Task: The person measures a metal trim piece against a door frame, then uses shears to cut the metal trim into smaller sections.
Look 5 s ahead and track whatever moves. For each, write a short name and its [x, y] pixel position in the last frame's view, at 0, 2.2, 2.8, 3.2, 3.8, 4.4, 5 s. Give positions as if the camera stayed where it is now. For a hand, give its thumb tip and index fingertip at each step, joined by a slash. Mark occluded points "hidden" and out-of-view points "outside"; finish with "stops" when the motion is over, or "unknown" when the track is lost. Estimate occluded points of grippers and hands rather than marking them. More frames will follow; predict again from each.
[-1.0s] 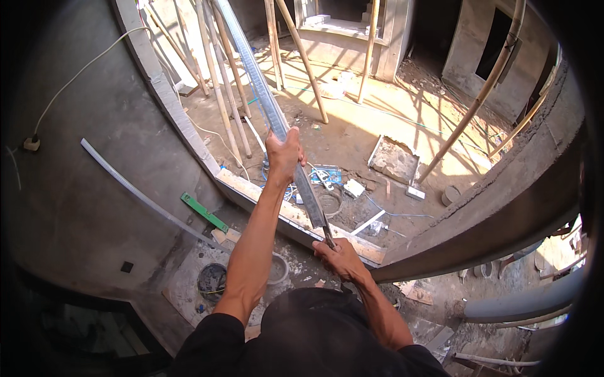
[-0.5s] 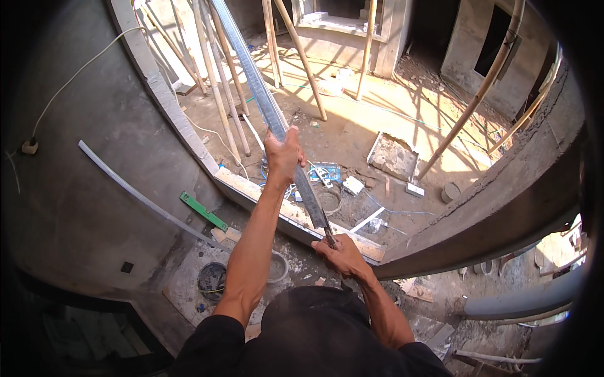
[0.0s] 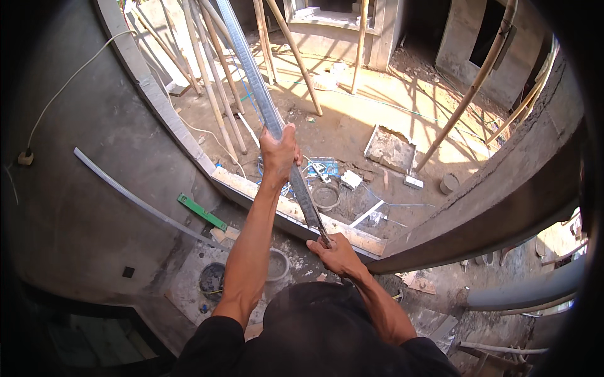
long silver metal channel: [263, 100] [262, 98] [268, 99] [252, 97] [268, 164] [276, 205] [261, 249]
metal shears: [326, 238] [326, 239] [327, 241] [331, 252] [372, 226] [342, 194] [275, 199]
left hand: [293, 124]/[288, 128] [284, 119]/[282, 124] [289, 119]/[287, 124] [275, 111]/[280, 117] [270, 153]/[280, 153] [264, 189]/[273, 188] [233, 232]/[229, 224]
right hand: [308, 244]/[325, 258] [311, 246]/[323, 263] [312, 246]/[323, 258] [321, 257]/[329, 262] [333, 234]/[364, 203] [303, 206]/[331, 161] [252, 221]/[257, 181]

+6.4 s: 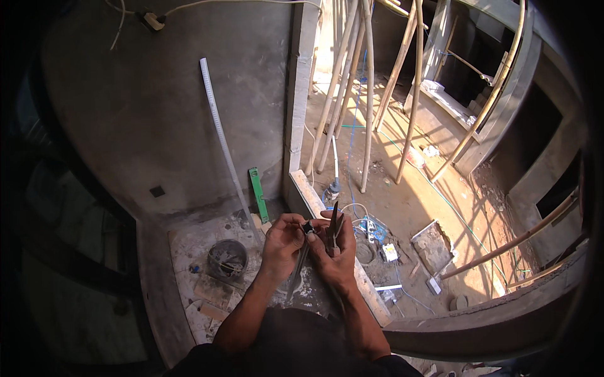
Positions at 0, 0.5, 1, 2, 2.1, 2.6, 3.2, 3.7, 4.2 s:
long silver metal channel: [299, 265] [271, 263] [278, 225] [304, 185] [308, 181] [324, 202] [317, 197] [310, 194] [297, 209]
metal shears: [333, 232] [314, 215] [306, 202] [331, 184] [337, 183] [347, 180] [347, 174] [340, 167] [335, 161]
left hand: [303, 233]/[302, 223] [279, 223]/[276, 214] [278, 228]/[273, 220] [296, 188]/[294, 184] [300, 185]/[298, 180] [316, 181]/[312, 175] [311, 172]/[308, 169] [306, 165]/[303, 163] [305, 183]/[297, 173]
right hand: [309, 236]/[325, 215] [285, 225]/[297, 209] [284, 219]/[290, 202] [303, 191]/[317, 175] [307, 187]/[323, 172] [326, 178]/[340, 167] [321, 170]/[337, 161] [315, 164]/[329, 153] [299, 167]/[314, 151]

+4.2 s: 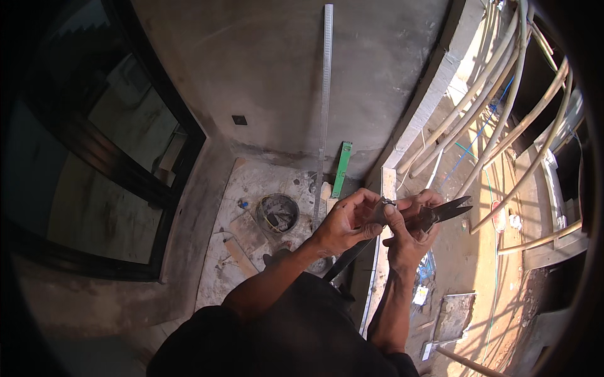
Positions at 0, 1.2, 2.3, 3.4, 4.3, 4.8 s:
long silver metal channel: [354, 252] [256, 124] [232, 169] [255, 163] [391, 170] [421, 237]
metal shears: [432, 215] [294, 120] [275, 219] [286, 197] hidden hidden
long silver metal channel: [324, 127] [324, 127] [324, 127] [324, 127] [325, 89] [336, 115]
left hand: [383, 227]/[383, 204] [253, 120]/[258, 128] [221, 158]/[218, 159] [239, 153]/[241, 149] [334, 70]/[318, 63] [374, 74]/[364, 82]
right hand: [388, 206]/[417, 196] [264, 120]/[274, 112] [273, 222]/[286, 225] [276, 213]/[281, 211] [374, 182]/[383, 174] [383, 260]/[398, 259]

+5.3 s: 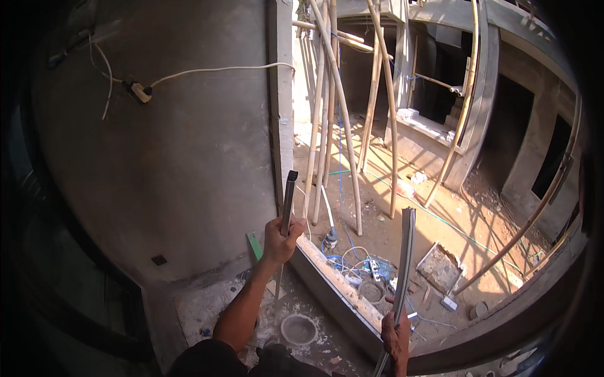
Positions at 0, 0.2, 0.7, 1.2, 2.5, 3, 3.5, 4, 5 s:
long silver metal channel: [397, 311] [424, 334] [443, 335] [414, 334] outside outside outside outside outside
long silver metal channel: [282, 247] [292, 270] [318, 308] [299, 333] [296, 336] [294, 340] [296, 340] [301, 341] [304, 348]
left hand: [305, 220]/[291, 235] [335, 249]/[316, 262] [360, 315]/[357, 305] [340, 349]/[342, 340] [328, 367]/[342, 368] [318, 372]/[337, 372] [323, 370]/[342, 370] [341, 370]/[357, 372] outside
right hand: [390, 310]/[388, 303] [419, 334]/[411, 325] [439, 338]/[425, 336] [386, 365]/[401, 330] outside outside outside outside outside

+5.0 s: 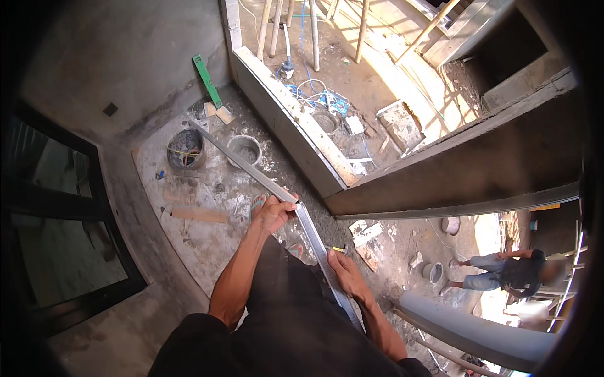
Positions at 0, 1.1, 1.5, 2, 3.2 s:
long silver metal channel: [338, 287] [329, 267] [329, 260] [329, 257] [324, 253]
left hand: [293, 206]/[294, 193] [285, 190]/[292, 188] [284, 180]/[293, 183] [285, 177]/[295, 179] [284, 172]/[294, 175]
right hand: [329, 254]/[326, 261] [305, 210]/[306, 226] [308, 201]/[311, 209] [309, 198]/[311, 207] [308, 192]/[311, 200]

